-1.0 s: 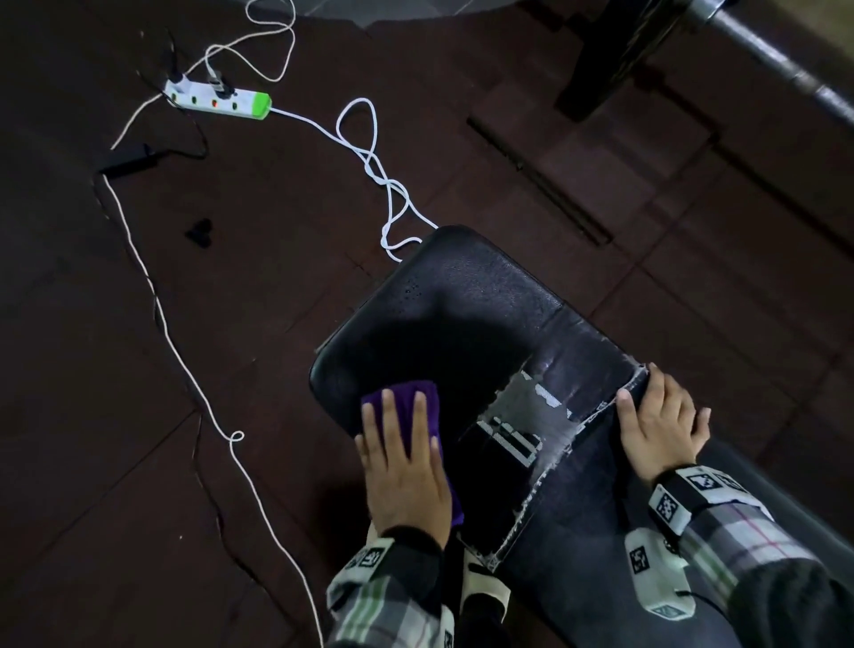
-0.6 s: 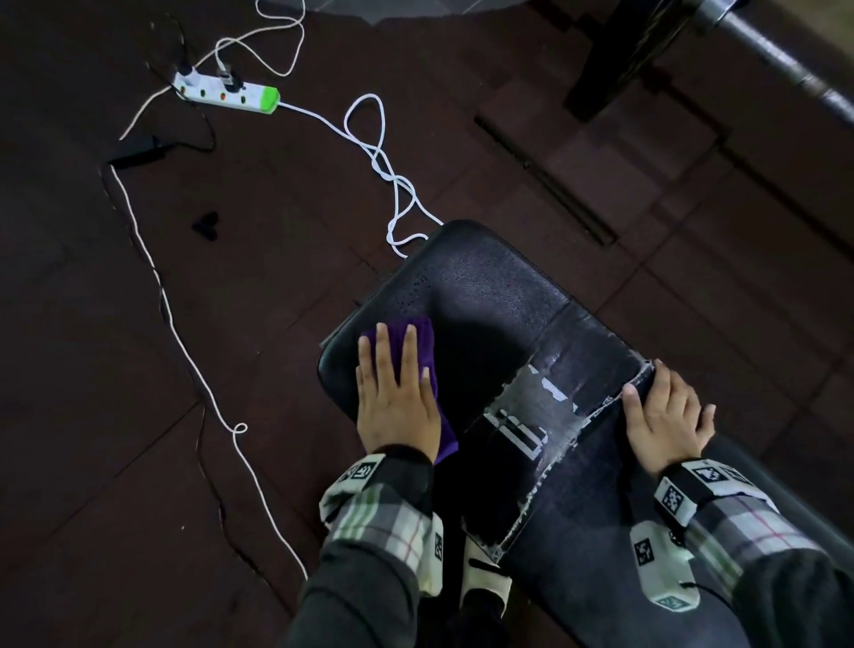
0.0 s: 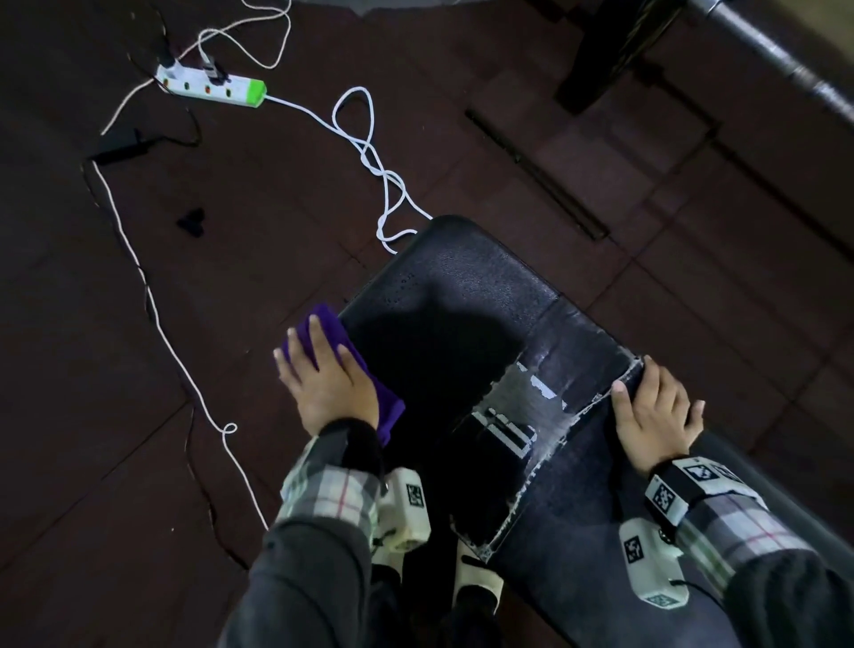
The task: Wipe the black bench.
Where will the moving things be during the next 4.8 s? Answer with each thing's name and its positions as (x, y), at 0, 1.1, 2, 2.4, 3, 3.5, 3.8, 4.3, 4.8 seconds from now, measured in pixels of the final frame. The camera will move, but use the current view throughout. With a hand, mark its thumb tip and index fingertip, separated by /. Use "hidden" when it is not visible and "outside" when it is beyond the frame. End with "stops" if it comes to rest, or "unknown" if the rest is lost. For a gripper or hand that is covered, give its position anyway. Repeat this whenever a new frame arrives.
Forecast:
purple cloth: (339, 370) (350, 401) (357, 362) (416, 348) (431, 337) (417, 267) (464, 292) (435, 258) (416, 313)
left hand: (338, 348)/(315, 321) (371, 396)/(365, 357) (382, 350)/(378, 315) (444, 351)/(453, 313) (464, 338)/(470, 298) (441, 249)/(422, 218) (498, 294)/(503, 260) (462, 244)/(445, 219) (437, 299)/(417, 260)

